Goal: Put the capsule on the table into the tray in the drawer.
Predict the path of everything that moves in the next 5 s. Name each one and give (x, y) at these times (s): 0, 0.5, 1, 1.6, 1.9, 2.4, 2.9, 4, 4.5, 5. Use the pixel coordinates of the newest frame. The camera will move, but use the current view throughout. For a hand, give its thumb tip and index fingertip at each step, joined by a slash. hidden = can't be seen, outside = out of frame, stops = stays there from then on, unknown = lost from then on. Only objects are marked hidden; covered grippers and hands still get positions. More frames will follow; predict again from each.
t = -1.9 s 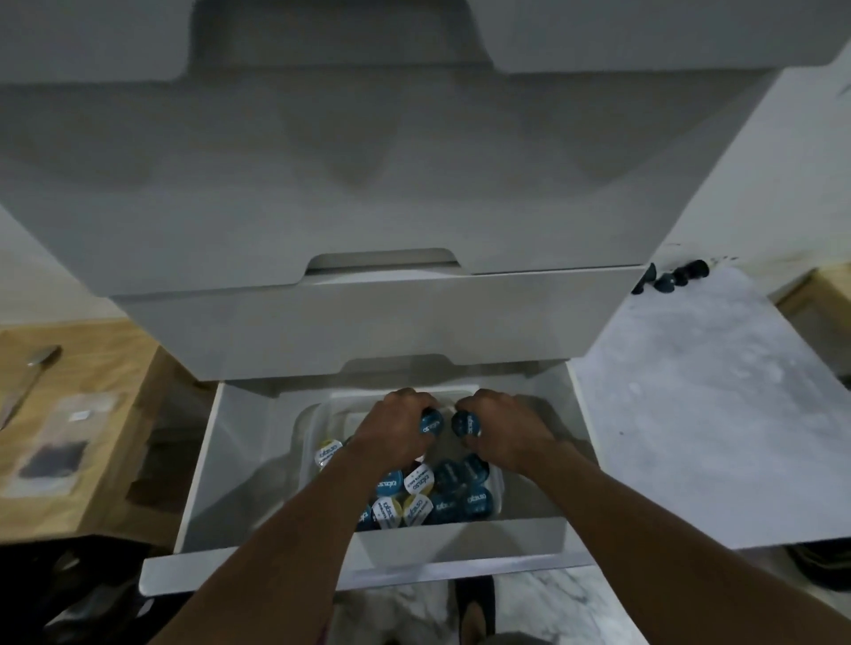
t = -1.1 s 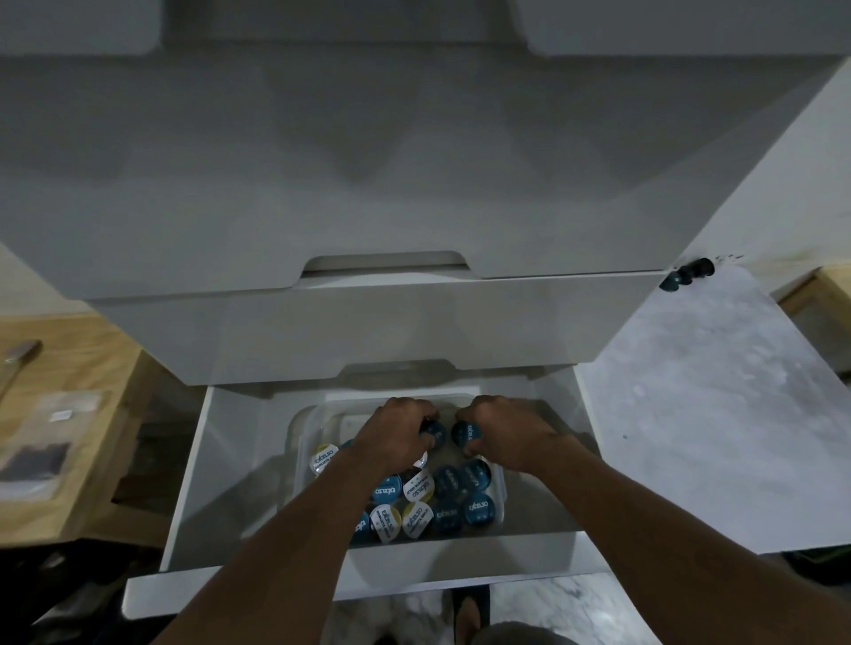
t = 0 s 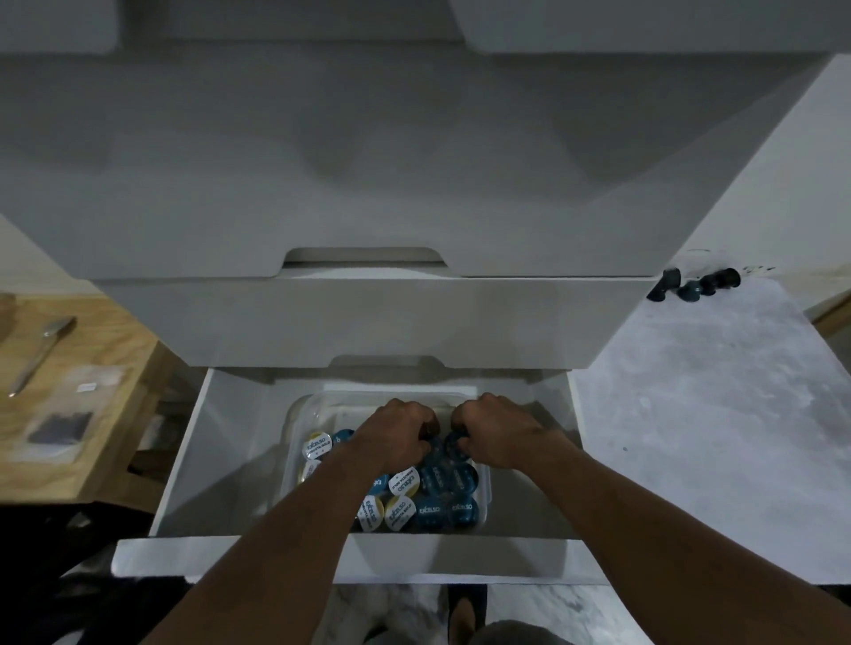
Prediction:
blue-lidded coffee capsule: hidden (630, 275) (630, 275) (630, 275) (630, 275) (630, 275) (630, 278) (692, 297) (700, 452) (412, 564)
blue-lidded coffee capsule: (656, 294) (656, 294) (656, 294) (656, 294) (656, 294) (656, 294) (653, 292) (759, 297) (781, 423) (537, 523)
left hand: (425, 443)/(436, 428) (419, 414)/(417, 393) (589, 457)/(581, 428) (839, 377)/(826, 347) (818, 331)/(797, 310) (692, 262)/(683, 258) (646, 267)/(633, 273) (748, 304)/(719, 288) (797, 494)/(749, 445) (461, 632)/(423, 589)
right hand: (460, 437)/(461, 427) (476, 412)/(477, 401) (693, 485)/(697, 468) outside outside (737, 289)/(728, 280) (672, 281)/(663, 276) (776, 306)/(793, 296) (828, 467)/(803, 410) (559, 594)/(545, 538)

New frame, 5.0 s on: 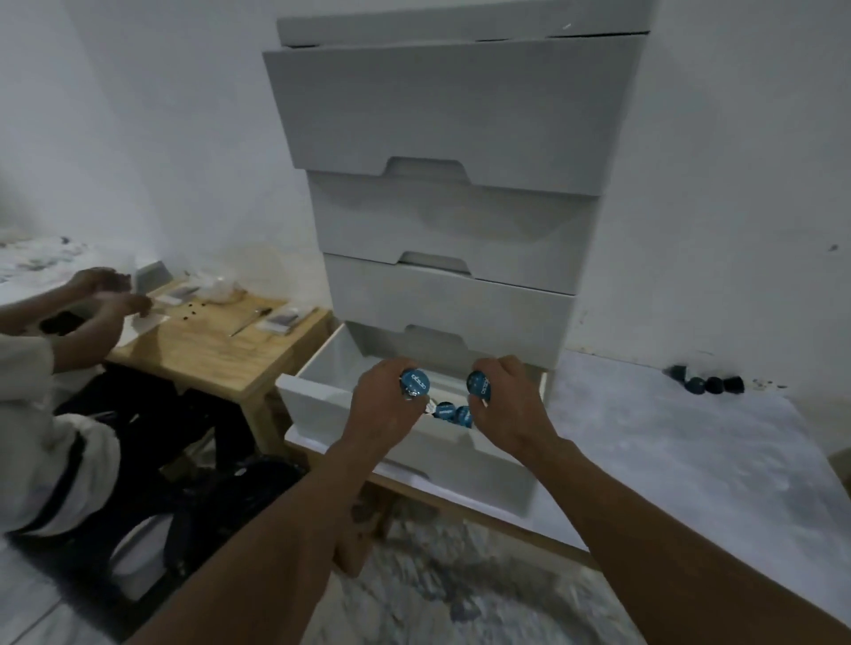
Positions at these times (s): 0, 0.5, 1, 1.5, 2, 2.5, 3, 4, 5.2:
blue-lidded coffee capsule: (414, 383) (366, 363) (382, 366) (394, 370) (398, 373) (401, 378) (396, 382) hidden (390, 376)
blue-lidded coffee capsule: (477, 384) (413, 363) (413, 371) (414, 374) (415, 379) (414, 382) (412, 383) (405, 382) (405, 382)
left hand: (424, 390)/(415, 371) (372, 369)/(365, 344) (383, 367)/(385, 348) (387, 369)/(393, 360) (390, 371)/(399, 358) (392, 373)/(399, 364) (383, 364)/(394, 369) (391, 363)/(398, 359) (627, 398)/(625, 384)
right hand: (473, 398)/(474, 373) (409, 372)/(410, 350) (408, 375)/(409, 359) (407, 373)/(416, 357) (410, 383)/(415, 368) (415, 384)/(416, 375) (419, 383)/(417, 378) (414, 375)/(416, 370) (719, 432)/(746, 434)

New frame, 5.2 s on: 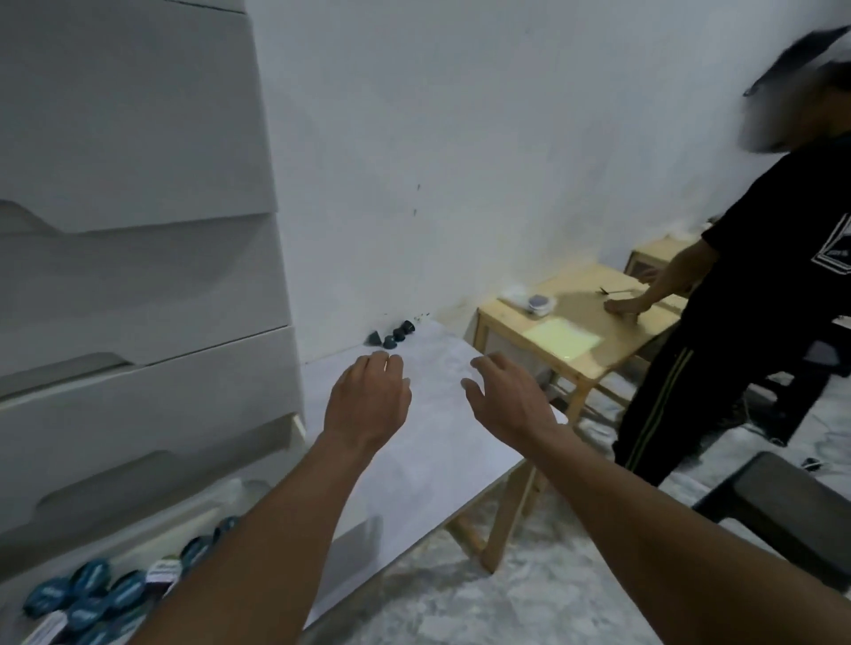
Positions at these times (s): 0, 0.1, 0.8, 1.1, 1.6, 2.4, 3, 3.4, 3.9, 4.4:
white-lidded coffee capsule: (374, 339) (374, 339) (374, 339) (374, 339) (376, 337) (365, 353) (366, 340) (374, 343) (337, 410) (139, 569)
white-lidded coffee capsule: (388, 343) (388, 343) (388, 343) (388, 343) (390, 341) (393, 349) (397, 331) (405, 330) (377, 378) (237, 498)
left hand: (394, 394)/(387, 384) (412, 381)/(405, 372) (388, 329)/(386, 319) (375, 335)/(374, 326) (373, 340)/(376, 333) (365, 367)/(366, 350) (375, 331)/(361, 319) (397, 336)/(377, 326) (367, 411)/(345, 401) (171, 574)/(128, 556)
right hand: (466, 378)/(474, 368) (480, 363)/(487, 355) (433, 313)/(435, 311) (413, 316)/(410, 309) (398, 330)/(394, 330) (391, 341)/(391, 337) (403, 331)/(405, 324) (417, 334)/(403, 317) (389, 387)/(371, 361) (248, 517)/(222, 482)

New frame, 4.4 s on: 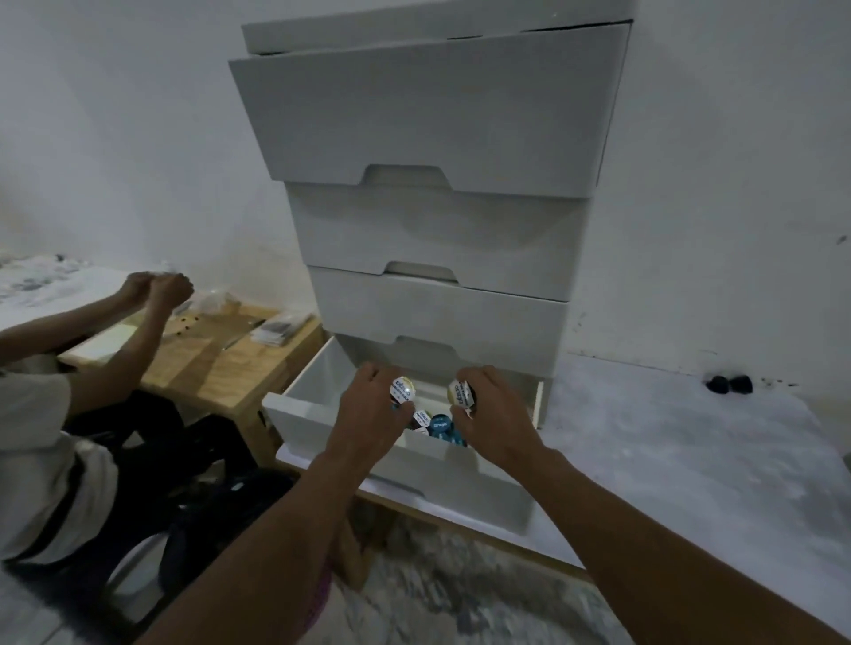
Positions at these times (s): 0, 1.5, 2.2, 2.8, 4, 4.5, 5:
white-lidded coffee capsule: (461, 395) (431, 395) (436, 400) stops
left hand: (408, 401)/(399, 377) (406, 388)/(413, 380) (414, 391)/(420, 383) (410, 389)/(419, 387) (404, 362)/(408, 355) (521, 378)/(524, 360) (724, 388)/(727, 372)
right hand: (456, 408)/(457, 377) (427, 397)/(430, 388) (431, 401)/(434, 393) (436, 396)/(433, 392) (446, 373)/(455, 368) (599, 397)/(628, 378) outside

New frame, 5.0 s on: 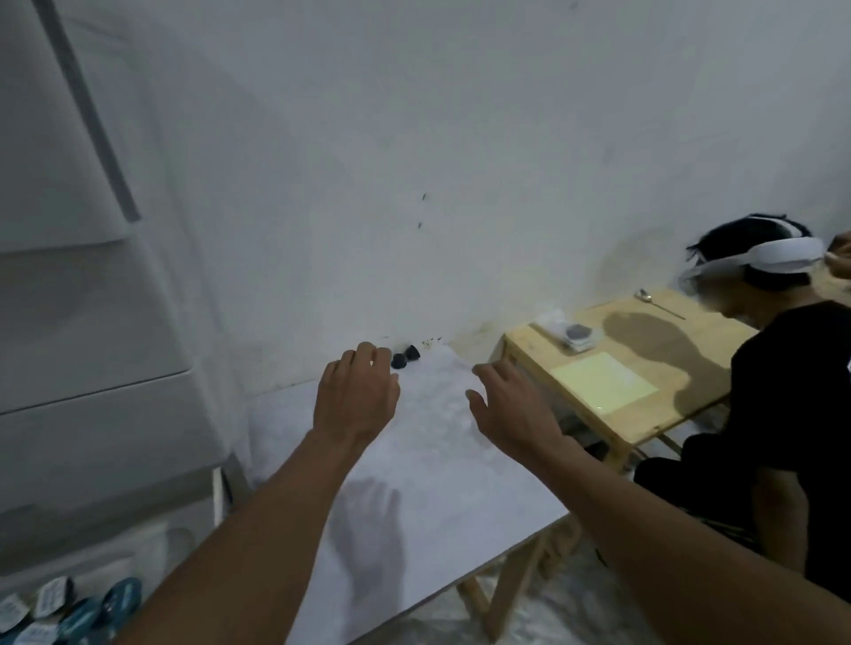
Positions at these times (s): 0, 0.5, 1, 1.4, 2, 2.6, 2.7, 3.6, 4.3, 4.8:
blue-lidded dark coffee capsule: (399, 360) (399, 360) (399, 360) (399, 362) (400, 361) (391, 358) (393, 363) (155, 547) outside (42, 574)
blue-lidded dark coffee capsule: (412, 352) (412, 352) (412, 352) (416, 354) (421, 357) (427, 351) (431, 355) (242, 494) (75, 561) (107, 550)
left hand: (382, 388)/(379, 372) (402, 355)/(402, 346) (392, 368)/(394, 356) (400, 376)/(399, 365) (403, 360)/(399, 352) (401, 355)/(389, 351) (406, 363)/(385, 349) (170, 571)/(144, 541) outside (33, 586)/(46, 540)
right hand: (468, 390)/(473, 368) (462, 343)/(459, 330) (424, 344)/(418, 336) (415, 351)/(412, 349) (419, 356)/(421, 353) (430, 354)/(421, 347) (434, 358)/(422, 351) (252, 514)/(226, 479) (67, 580)/(65, 541) (102, 565)/(107, 526)

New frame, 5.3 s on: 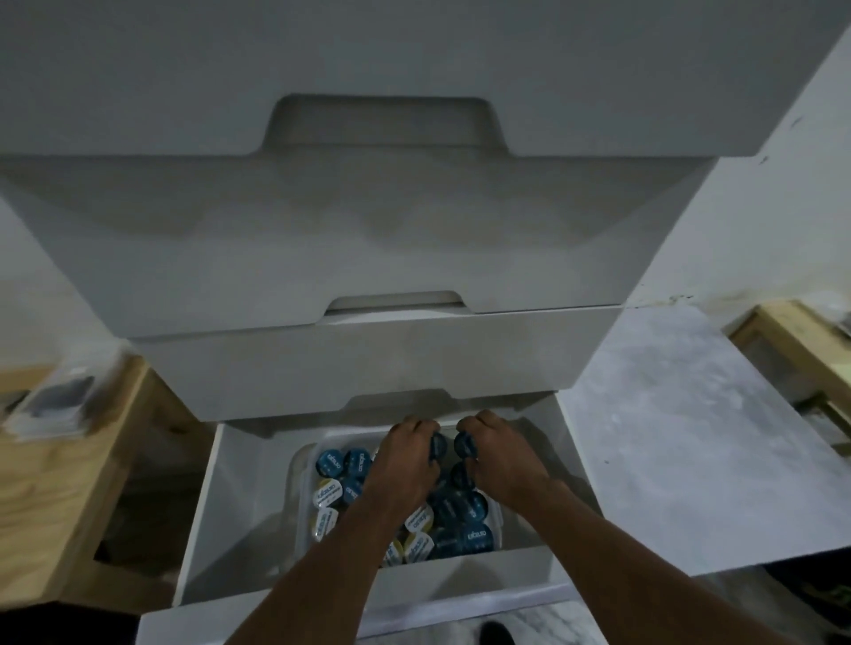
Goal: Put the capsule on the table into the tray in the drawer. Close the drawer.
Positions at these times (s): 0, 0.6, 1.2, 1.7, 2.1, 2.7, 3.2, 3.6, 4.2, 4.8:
white plastic drawer: (392, 589) (392, 589) (392, 589) (392, 589) (392, 589) (392, 589) (392, 589) (392, 589) (392, 589) (397, 551)
left hand: (431, 455)/(439, 423) (431, 457)/(436, 430) (431, 450)/(439, 437) (440, 459)/(441, 447) (432, 468)/(435, 450) (429, 451)/(428, 433) (421, 469)/(410, 463) (412, 569)/(400, 526) outside outside/(340, 576)
right hand: (473, 456)/(460, 427) (470, 455)/(456, 436) (472, 458)/(465, 454) (472, 455)/(465, 450) (464, 471)/(460, 449) (461, 464)/(460, 444) (458, 487)/(463, 458) (472, 574)/(478, 531) outside/(492, 623) outside/(467, 554)

